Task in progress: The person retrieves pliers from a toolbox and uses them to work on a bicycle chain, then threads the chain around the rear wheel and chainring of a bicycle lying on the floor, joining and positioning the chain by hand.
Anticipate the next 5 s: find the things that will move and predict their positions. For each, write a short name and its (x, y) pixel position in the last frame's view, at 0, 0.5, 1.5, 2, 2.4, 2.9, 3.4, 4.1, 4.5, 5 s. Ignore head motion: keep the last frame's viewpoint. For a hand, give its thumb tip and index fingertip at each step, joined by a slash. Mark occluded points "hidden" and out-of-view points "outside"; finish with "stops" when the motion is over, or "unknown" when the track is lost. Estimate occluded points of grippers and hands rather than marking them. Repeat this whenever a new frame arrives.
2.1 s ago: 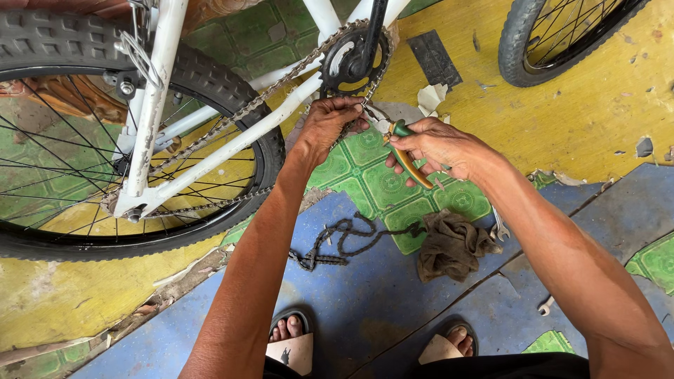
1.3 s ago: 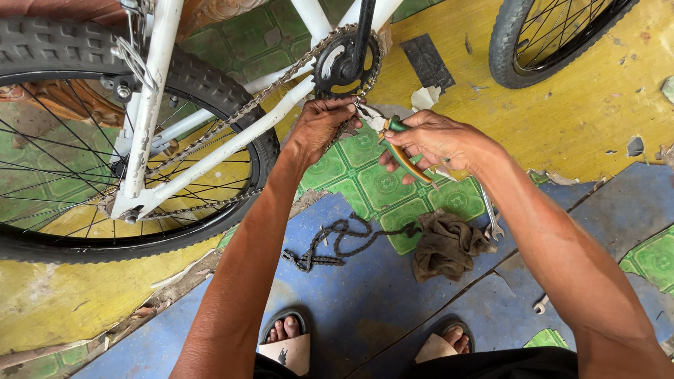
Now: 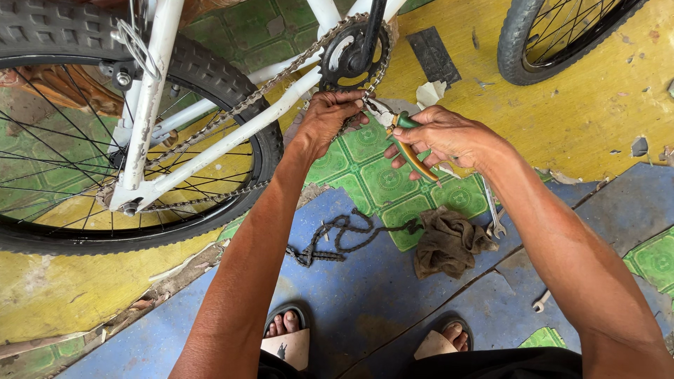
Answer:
green and orange handled pliers: (397, 131) (360, 166) (296, 185) (281, 182) (274, 178) (288, 174) (258, 173) (232, 159) (232, 155) (218, 151)
silver bicycle chain: (257, 96) (206, 126) (143, 143) (127, 145) (128, 138) (140, 138) (118, 140) (104, 126) (111, 122) (98, 121)
left hand: (362, 104)/(368, 94) (326, 135)/(333, 123) (266, 153)/(272, 144) (250, 151)/(256, 144) (251, 146)/(251, 136) (262, 144)/(261, 130) (237, 148)/(237, 137) (215, 136)/(214, 125) (219, 130)/(213, 111) (208, 131)/(207, 121)
right hand: (395, 134)/(394, 139) (353, 172)/(359, 177) (291, 193)/(297, 194) (274, 192)/(285, 194) (266, 186)/(276, 191) (282, 182)/(291, 187) (250, 180)/(262, 188) (225, 167)/(236, 172) (227, 161)/(237, 168) (210, 155)/(226, 165)

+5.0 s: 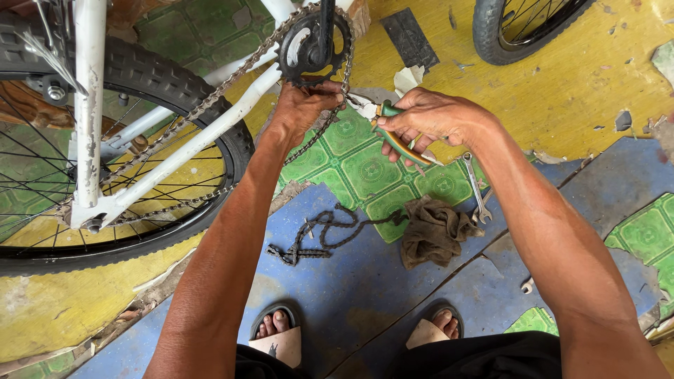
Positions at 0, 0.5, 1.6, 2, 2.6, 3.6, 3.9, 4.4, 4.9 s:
green and orange handled pliers: (381, 118) (374, 114) (356, 112) (349, 115) (354, 121) (344, 125) (345, 124) (346, 120) (353, 125)
silver bicycle chain: (218, 93) (212, 90) (198, 90) (191, 96) (196, 102) (197, 101) (198, 101) (199, 100) (204, 107)
left hand: (341, 100)/(338, 87) (335, 99)/(331, 86) (321, 95)/(318, 80) (315, 100)/(313, 89) (313, 105)/(311, 93) (313, 102)/(310, 89) (313, 102)/(309, 88) (315, 103)/(313, 89) (320, 108)/(319, 97)
right hand: (377, 123)/(384, 137) (370, 122)/(375, 133) (350, 117)/(358, 131) (344, 119)/(351, 133) (350, 127)/(354, 135) (338, 131)/(343, 143) (340, 129)/(346, 141) (341, 126)/(348, 136) (348, 130)/(354, 143)

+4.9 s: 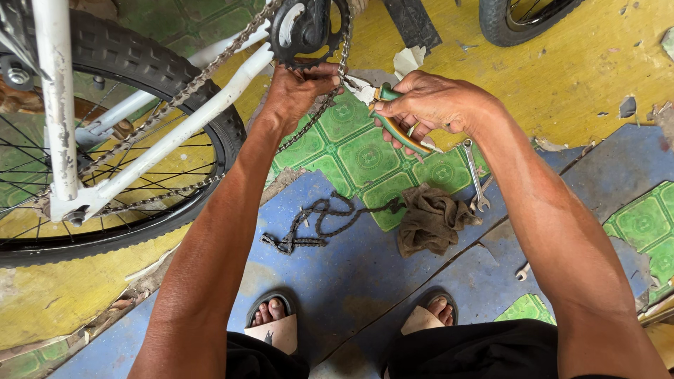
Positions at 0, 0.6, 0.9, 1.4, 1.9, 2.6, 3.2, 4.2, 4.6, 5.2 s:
green and orange handled pliers: (380, 102) (389, 108) (391, 109) (407, 101) (410, 102) (420, 99) (382, 3) outside outside (350, 11)
silver bicycle chain: (202, 77) (210, 82) (211, 80) (212, 79) (217, 83) (213, 81) (222, 78) outside (239, 58) (217, 70)
left hand: (337, 82)/(336, 69) (344, 85)/(341, 70) (348, 83)/(349, 75) (353, 81)/(356, 79) (360, 84)/(363, 74) (376, 68)/(373, 63) (366, 64)/(370, 46) outside outside (316, 87)/(327, 81)
right hand: (374, 108)/(380, 123) (384, 115)/(390, 129) (390, 116)/(394, 126) (405, 108)/(406, 120) (410, 113)/(408, 124) (422, 107)/(411, 109) (363, 37)/(385, 14) outside outside (330, 48)/(333, 26)

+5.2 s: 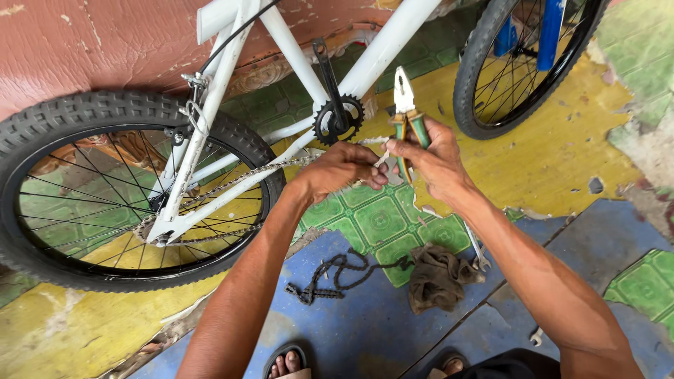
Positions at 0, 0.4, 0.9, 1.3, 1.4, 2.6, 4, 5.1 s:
green and orange handled pliers: (409, 119) (383, 136) (402, 157) (388, 185) (386, 186) (378, 189) (383, 154) (369, 189)
silver bicycle chain: (295, 161) (300, 180) (281, 187) (274, 190) (274, 191) (270, 189) (258, 205) (257, 221)
left hand: (377, 175)/(385, 171) (369, 187)/(372, 184) (359, 160)/(360, 154) (350, 158)/(350, 153) (347, 159)/(348, 156) (345, 165)/(343, 158) (348, 185)/(346, 183) (333, 162)/(335, 167)
right hand: (391, 145)/(393, 129) (369, 157)/(373, 141) (399, 165)/(392, 164) (388, 191)/(381, 193) (385, 193)/(380, 196) (373, 196)/(371, 203) (369, 176)/(376, 156) (364, 198)/(368, 200)

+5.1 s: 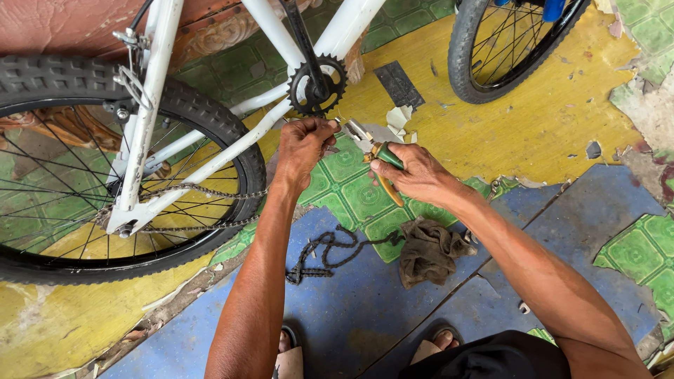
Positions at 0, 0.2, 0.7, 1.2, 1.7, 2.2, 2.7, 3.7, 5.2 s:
green and orange handled pliers: (376, 155) (376, 154) (378, 156) (381, 161) (382, 161) (380, 164) (382, 165) (389, 168) (391, 170)
silver bicycle chain: (253, 195) (253, 193) (255, 191) (258, 188) (258, 194) (261, 194) (263, 188) (270, 187) (272, 192)
left hand: (335, 125)/(337, 131) (338, 127)/(341, 133) (341, 129)/(342, 135) (343, 135)/(343, 137) (343, 130)/(347, 136) (349, 143)/(344, 137) (352, 146)/(347, 133) (355, 152)/(358, 137) (356, 153)/(355, 142)
right hand: (371, 165)/(375, 166) (373, 165)/(376, 166) (373, 168)/(379, 170) (375, 173)/(380, 174) (378, 173)/(377, 172) (374, 174)/(377, 176) (378, 175)/(381, 179) (383, 178)/(388, 183) (384, 178)/(389, 189)

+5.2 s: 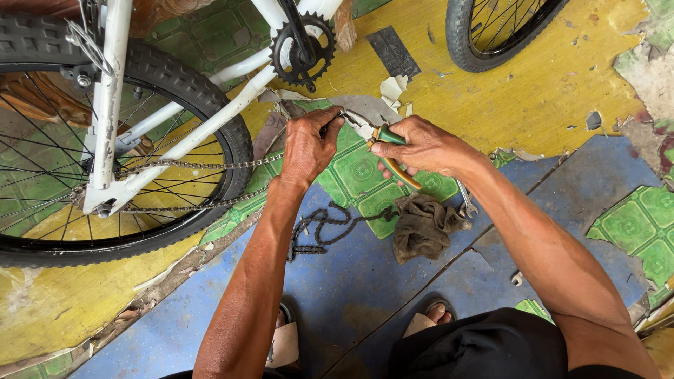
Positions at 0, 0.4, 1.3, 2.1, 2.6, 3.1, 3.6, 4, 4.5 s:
green and orange handled pliers: (379, 138) (383, 139) (383, 141) (415, 127) (383, 150) hidden hidden hidden hidden
silver bicycle chain: (247, 164) (251, 162) (253, 166) (248, 181) (236, 179) (219, 192) (229, 196) (227, 193) (225, 192)
left hand: (340, 120)/(339, 108) (345, 122)/(344, 110) (343, 122)/(344, 111) (325, 119)/(332, 120) (328, 124)/(334, 116) (311, 146)/(314, 139) (317, 158)/(316, 156) (319, 148)/(315, 142) (316, 145)/(317, 143)
right hand: (371, 148)/(377, 160) (376, 148)/(380, 158) (376, 149)/(381, 161) (408, 133)/(406, 134) (378, 157)/(383, 165) (379, 166)/(368, 159) (329, 158)/(324, 154) (320, 153)/(326, 148) (318, 152)/(323, 139)

